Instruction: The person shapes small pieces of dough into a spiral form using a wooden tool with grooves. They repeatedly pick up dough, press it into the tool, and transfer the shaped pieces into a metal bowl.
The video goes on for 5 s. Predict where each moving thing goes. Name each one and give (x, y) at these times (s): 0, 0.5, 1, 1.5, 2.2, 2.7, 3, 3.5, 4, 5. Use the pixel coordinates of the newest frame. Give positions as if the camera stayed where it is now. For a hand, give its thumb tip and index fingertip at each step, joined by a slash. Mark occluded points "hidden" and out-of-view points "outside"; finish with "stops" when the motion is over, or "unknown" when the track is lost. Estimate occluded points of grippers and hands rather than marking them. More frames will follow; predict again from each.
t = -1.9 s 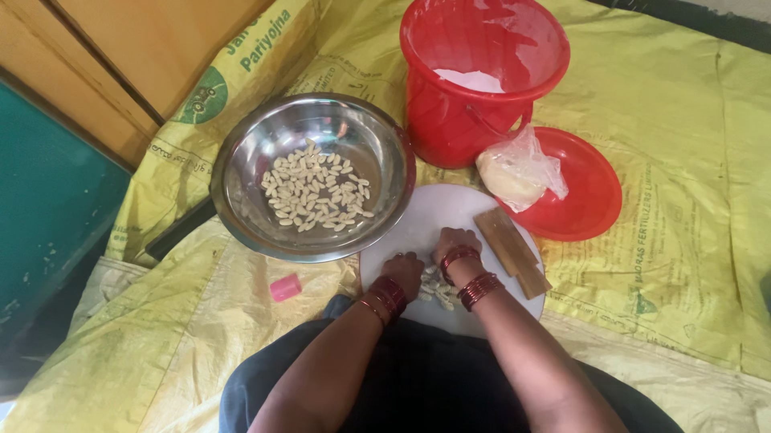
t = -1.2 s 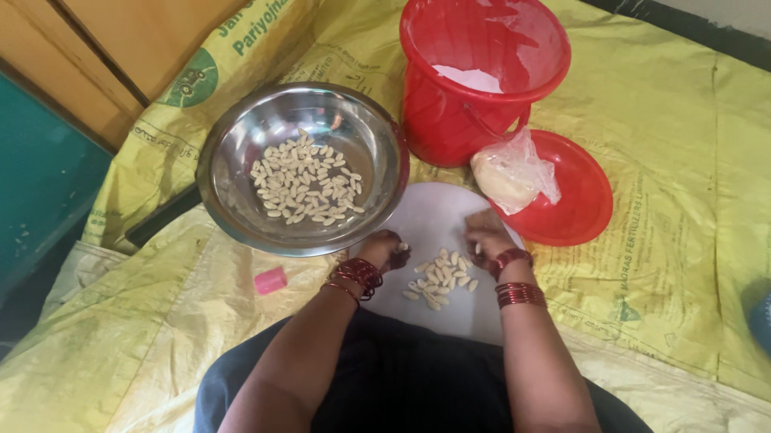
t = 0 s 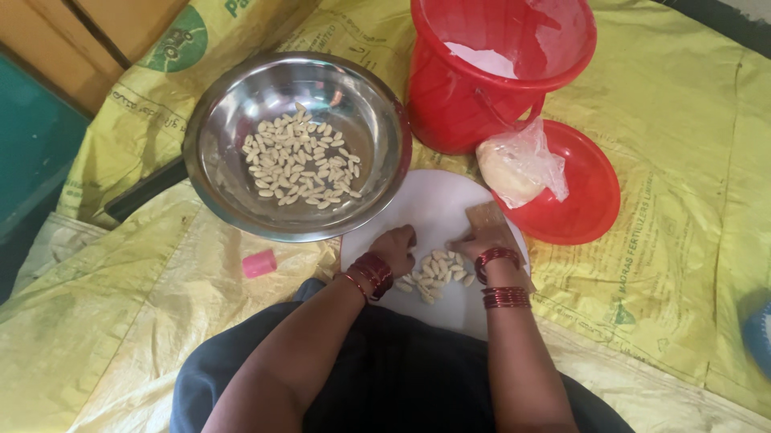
handful of shaped dough pieces: hidden (316, 185) (275, 198) (297, 193) (297, 193) hidden hidden hidden hidden hidden
handful of shaped dough pieces: hidden (450, 241) (355, 198) (325, 195) (325, 195) (325, 195) hidden hidden hidden hidden
handful of shaped dough pieces: hidden hidden hidden hidden hidden (462, 267) (462, 267) (468, 250) hidden hidden
left hand: (411, 255)/(411, 242) (320, 168)/(326, 155) (276, 162)/(285, 171) (261, 157)/(281, 172) (289, 162)/(300, 173) (298, 176)/(303, 184) (328, 188)/(320, 181) (366, 218)/(364, 208) (402, 285)/(403, 271) (391, 242)/(394, 241)
right hand: (451, 249)/(465, 246) (456, 232)/(462, 240) (348, 178)/(339, 180) (347, 172)/(334, 177) (447, 203)/(438, 202) (477, 246)/(480, 240) (457, 255)/(465, 251) (471, 236)/(469, 234) (449, 257)/(459, 255) (468, 292)/(473, 276)

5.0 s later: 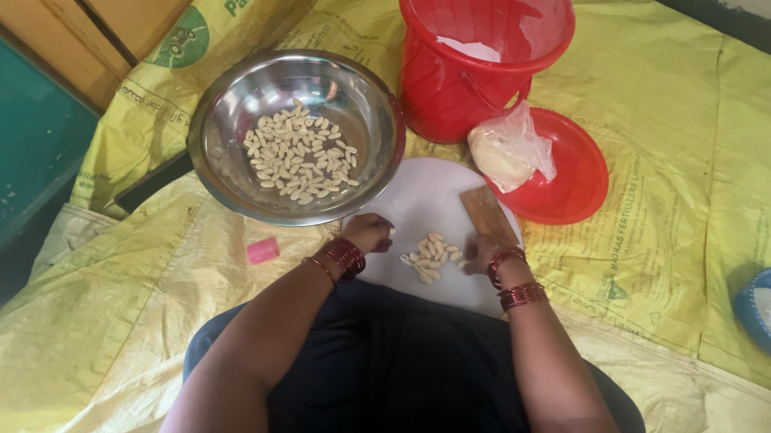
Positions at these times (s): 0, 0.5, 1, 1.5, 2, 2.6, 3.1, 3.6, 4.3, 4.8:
handful of shaped dough pieces: hidden (492, 241) (482, 243) (472, 244) (448, 232) (415, 215) (387, 214) (382, 138) (342, 150) (342, 150)
left hand: (390, 228)/(393, 228) (404, 257)/(404, 242) (402, 266)/(403, 256) (404, 269)/(403, 257) (404, 249)/(400, 242) (401, 215)/(397, 205) (393, 168)/(402, 171) (292, 121)/(306, 127) (293, 130)/(308, 142) (317, 145)/(318, 154)
right hand: (466, 273)/(470, 258) (476, 253)/(479, 245) (465, 250)/(471, 241) (469, 237)/(470, 231) (449, 240)/(463, 239) (421, 192)/(406, 203) (401, 180)/(382, 189) (411, 110)/(393, 106) (437, 135)/(417, 135) (399, 233)/(404, 224)

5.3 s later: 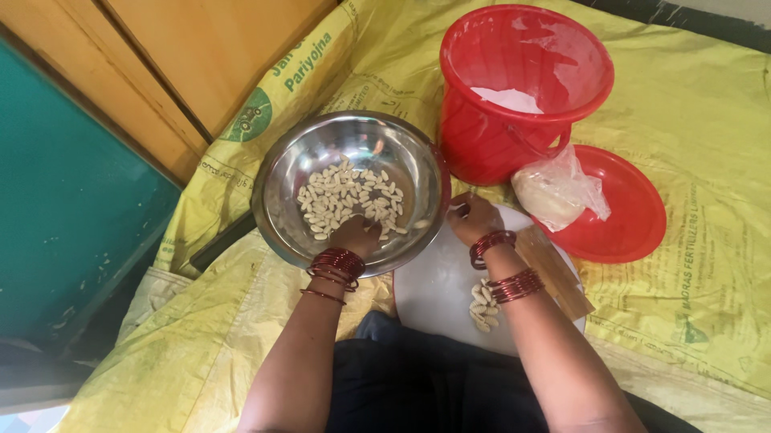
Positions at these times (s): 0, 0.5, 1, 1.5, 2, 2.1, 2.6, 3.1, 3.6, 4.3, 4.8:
few shaped dough pieces: hidden (477, 286) (477, 286) (435, 281) (420, 260) (414, 242) (402, 217) (393, 228) (393, 228) hidden hidden
few shaped dough pieces: hidden hidden hidden hidden hidden hidden hidden hidden (503, 293) (503, 293) (486, 286)
left hand: (378, 223)/(367, 221) (394, 268)/(384, 252) (380, 246)/(379, 248) (383, 252)/(379, 246) (384, 233)/(384, 230) (390, 232)/(397, 230) (382, 225)/(383, 222) (386, 231)/(383, 229) (384, 228)/(374, 226) (391, 231)/(384, 222) (391, 231)/(384, 222)
right hand: (453, 213)/(456, 205) (492, 258)/(491, 254) (465, 269)/(463, 262) (439, 289)/(435, 268) (417, 271)/(414, 256) (413, 250)/(414, 236) (407, 221)/(404, 214) (439, 213)/(436, 208) (487, 246)/(484, 245) (476, 278)/(475, 279) (476, 296)/(475, 277)

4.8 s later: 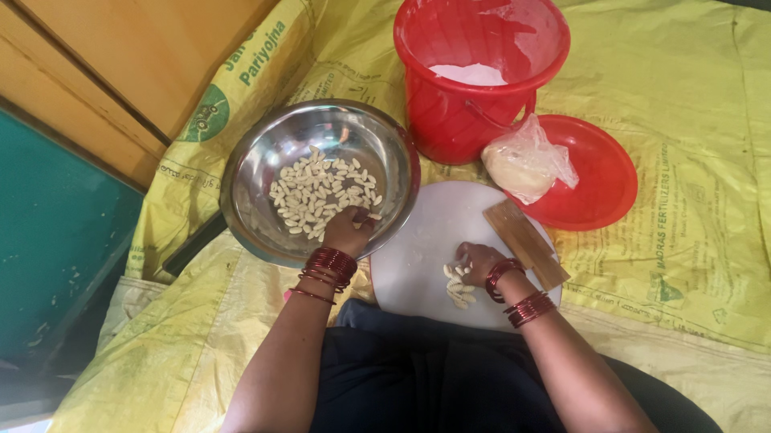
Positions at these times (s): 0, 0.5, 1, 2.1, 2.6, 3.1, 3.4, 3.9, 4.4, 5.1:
few shaped dough pieces: (463, 269) (463, 258) (395, 199) (392, 191) (391, 187) (370, 186) (370, 186) hidden hidden hidden
left hand: (371, 221)/(365, 214) (353, 211)/(350, 203) (331, 205)/(327, 199) (329, 204)/(328, 202) (331, 206)/(329, 202) (333, 209)/(332, 202) (344, 212)/(336, 207) (346, 215)/(338, 210) stops
right hand: (463, 280)/(461, 261) (468, 265)/(467, 255) (398, 191)/(400, 191) (400, 174)/(399, 175) (399, 184)/(394, 177) (408, 160)/(404, 152) (427, 196)/(426, 193) (435, 266)/(435, 257) (445, 278)/(454, 269) (466, 258)/(477, 260)

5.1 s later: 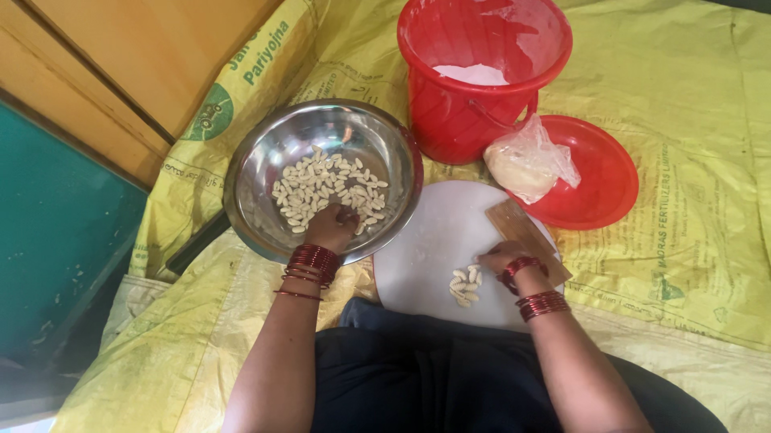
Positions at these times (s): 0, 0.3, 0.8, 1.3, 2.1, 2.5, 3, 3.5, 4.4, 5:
handful of shaped dough pieces: hidden hidden hidden hidden hidden hidden (469, 276) (469, 276) (477, 254) hidden
left hand: (356, 218)/(349, 215) (356, 218)/(347, 214) (349, 215)/(340, 208) (329, 210)/(320, 205) (330, 217)/(321, 213) (336, 218)/(324, 214) (349, 221)/(338, 215) (355, 222)/(345, 216) (444, 234)/(443, 240) (459, 277)/(465, 270)
right hand: (475, 259)/(486, 261) (464, 263)/(465, 255) (463, 269)/(465, 261) (469, 268)/(465, 263) (382, 171)/(377, 175) (414, 165)/(403, 168) (474, 259)/(486, 263) (461, 268)/(471, 265) (470, 239)/(463, 237) (478, 250)/(474, 253)

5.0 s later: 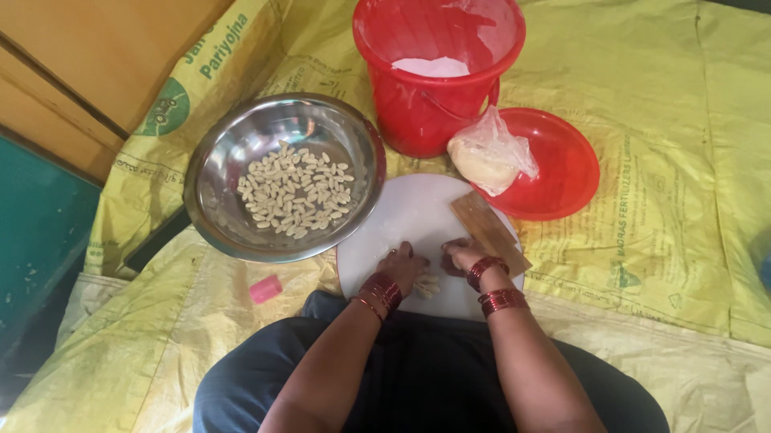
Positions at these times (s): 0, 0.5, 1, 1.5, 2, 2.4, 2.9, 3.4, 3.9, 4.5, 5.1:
handful of shaped dough pieces: (422, 283) (410, 259) (401, 251) (392, 243) (382, 235) (369, 225) (352, 213) (334, 201) (260, 202) (226, 196) (252, 180)
handful of shaped dough pieces: hidden hidden hidden (466, 248) (458, 242) (452, 238) (443, 256) (434, 273) (362, 214) (309, 203) (309, 203)
left hand: (422, 271)/(429, 264) (412, 264)/(408, 253) (420, 271)/(417, 260) (426, 275)/(423, 270) (380, 215)/(387, 217) (421, 273)/(422, 260) (413, 264)/(410, 257) (321, 183)/(331, 179) (245, 181)/(256, 174) (208, 185)/(218, 181) (227, 175)/(272, 180)
right hand: (443, 245)/(441, 248) (435, 277)/(432, 265) (435, 275)/(435, 263) (454, 232)/(456, 231) (411, 266)/(423, 259) (452, 233)/(457, 230) (437, 286)/(431, 272) (431, 287)/(431, 277) (373, 204)/(363, 205) (360, 168)/(332, 183) (413, 184)/(389, 193)

